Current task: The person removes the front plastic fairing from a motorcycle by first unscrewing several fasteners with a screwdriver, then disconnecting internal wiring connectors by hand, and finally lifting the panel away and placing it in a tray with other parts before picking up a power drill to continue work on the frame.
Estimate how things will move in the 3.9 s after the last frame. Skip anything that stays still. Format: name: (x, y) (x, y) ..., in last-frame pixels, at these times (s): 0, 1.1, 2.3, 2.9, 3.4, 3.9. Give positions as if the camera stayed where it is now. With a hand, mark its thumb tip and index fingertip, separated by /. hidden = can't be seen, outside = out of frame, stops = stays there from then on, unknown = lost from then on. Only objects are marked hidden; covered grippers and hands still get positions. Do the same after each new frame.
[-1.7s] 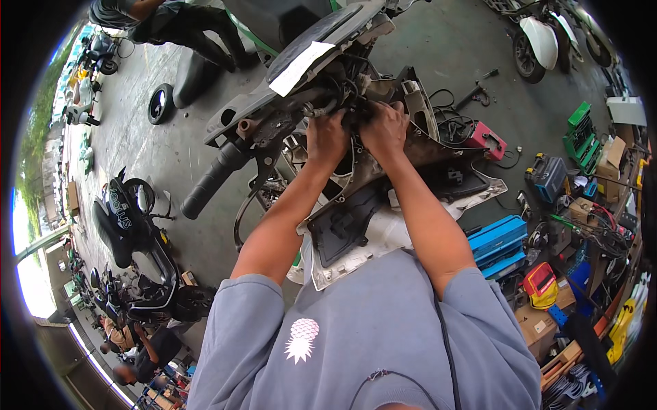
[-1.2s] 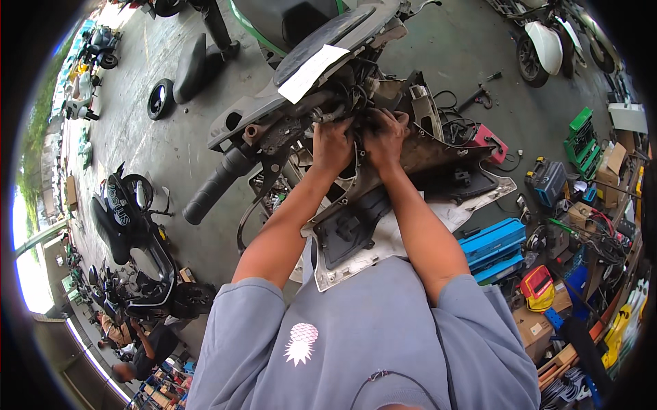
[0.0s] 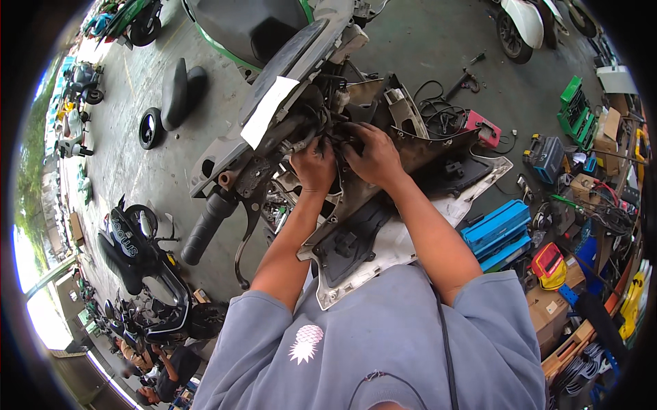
white front fairing with headlight: (395, 200) (395, 200) (404, 203) (424, 202) (405, 189) (373, 278)
left hand: (327, 139)/(323, 135) (331, 135)/(319, 127) (358, 172)/(361, 141) (388, 260)/(371, 230) (352, 245)/(350, 229) (329, 312)/(324, 292)
right hand: (347, 148)/(344, 127) (347, 150)/(342, 131) (385, 158)/(381, 152) (398, 173)/(393, 167) (528, 153)/(516, 142) (512, 238)/(483, 216)

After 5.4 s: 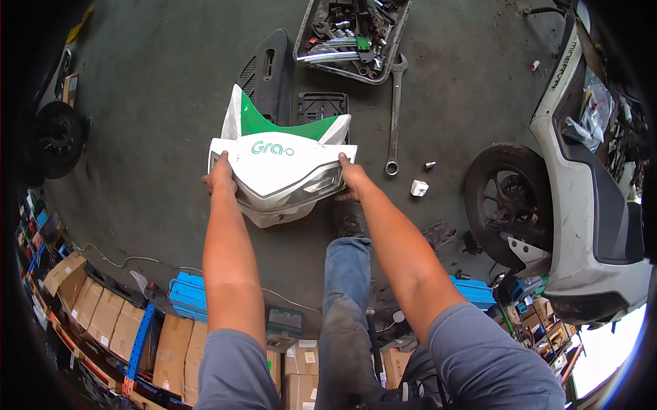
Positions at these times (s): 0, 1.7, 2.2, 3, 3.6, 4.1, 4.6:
white front fairing with headlight: (282, 167) (295, 161) stops
right hand: (342, 155)/(342, 168) (439, 263)/(443, 260) (459, 282)/(455, 278) (519, 337)/(512, 326) (444, 360)/(436, 354) (470, 258)/(462, 261) (474, 242)/(467, 240)

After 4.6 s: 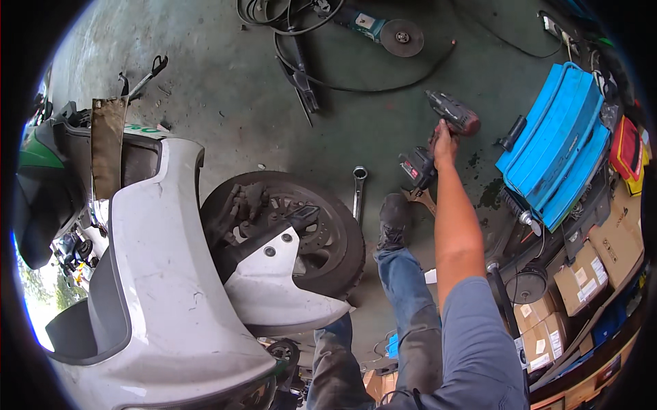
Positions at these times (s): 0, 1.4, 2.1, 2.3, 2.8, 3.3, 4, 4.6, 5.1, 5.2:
cordless impact driver: (441, 133) (347, 393) (368, 342) (372, 338) (374, 339) (370, 338) stops
left hand: outside (284, 388)/(272, 387) (291, 288)/(288, 283) (271, 266)/(261, 261) (280, 263)/(267, 257) (316, 228)/(306, 219) (259, 263)/(255, 266) (248, 259)/(248, 266) (259, 261)/(247, 256) (259, 262)/(247, 257)
right hand: (443, 118)/(440, 125) (359, 366)/(362, 372) (382, 324)/(385, 334) (385, 323)/(387, 333) (388, 329)/(390, 336) (385, 333)/(388, 337) (387, 330)/(390, 335) (379, 330)/(383, 336) stops

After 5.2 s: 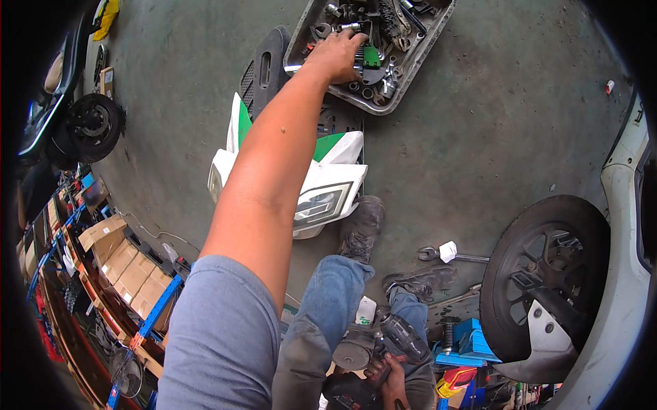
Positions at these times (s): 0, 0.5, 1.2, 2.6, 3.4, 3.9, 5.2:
cordless impact driver: (386, 359) (386, 360) (385, 358) (388, 355) (393, 355) (394, 355) (429, 396)
hex key set in green holder: (351, 60) (297, 42) (290, 27) (308, 37) stops
wire brush: (390, 18) hidden hidden (382, 17) (415, 52) stops
left hand: (350, 67)/(359, 38) (283, 46)/(282, 30) (282, 32)/(273, 19) (389, 29)/(350, 11) (416, 80)/(412, 48) (395, 32)/(383, 20) (313, 329)/(344, 318)
right hand: (389, 354)/(385, 361) (387, 355)/(384, 362) (387, 354)/(384, 360) (388, 350)/(388, 360) (391, 349)/(387, 357) (391, 350)/(388, 359) (409, 407)/(410, 395)

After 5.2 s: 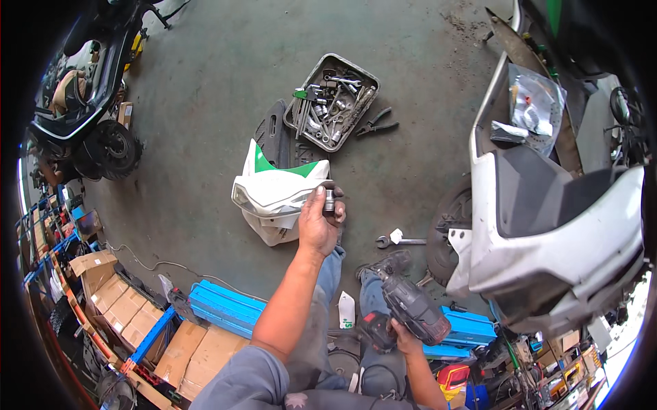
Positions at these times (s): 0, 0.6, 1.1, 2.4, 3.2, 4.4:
cordless impact driver: (402, 313) outside outside (420, 210) (423, 285) (595, 330)
chrome socket: (328, 201) outside outside (396, 226) (346, 278) (634, 273)
steel ring spanner: hidden hidden hidden (313, 126) (300, 115) hidden
left hand: (320, 191)/(330, 186) outside outside (326, 129)/(315, 125) (306, 112)/(303, 108) unknown
right hand: (390, 325)/(388, 317) outside outside (443, 224)/(405, 209) (420, 319)/(391, 307) (604, 328)/(595, 328)

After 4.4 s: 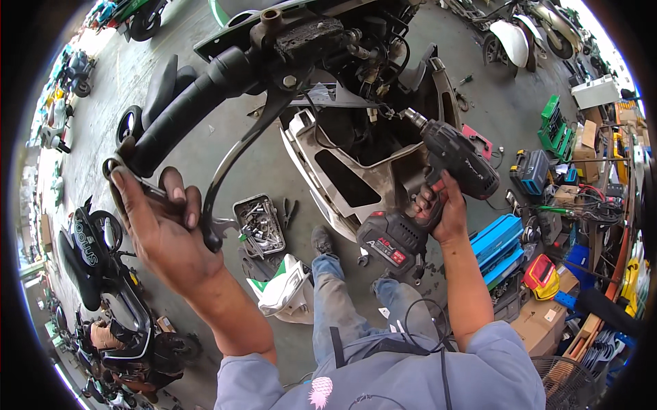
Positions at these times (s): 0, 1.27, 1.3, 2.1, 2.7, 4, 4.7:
cordless impact driver: (436, 184) (437, 152) (436, 152) (437, 147) (438, 148) (435, 150) (432, 149)
left hand: (115, 176)/(131, 141) (334, 121)/(330, 108) (334, 121)/(332, 109) (364, 142)/(357, 128) (360, 131)/(352, 120) (360, 124)/(360, 123) (368, 127)/(369, 122)
right hand: (447, 170)/(435, 184) (436, 126)/(437, 140) (436, 127)/(438, 141) (435, 118)/(441, 135) (436, 121)/(440, 137) (431, 128)/(433, 143) (429, 127)/(431, 140)

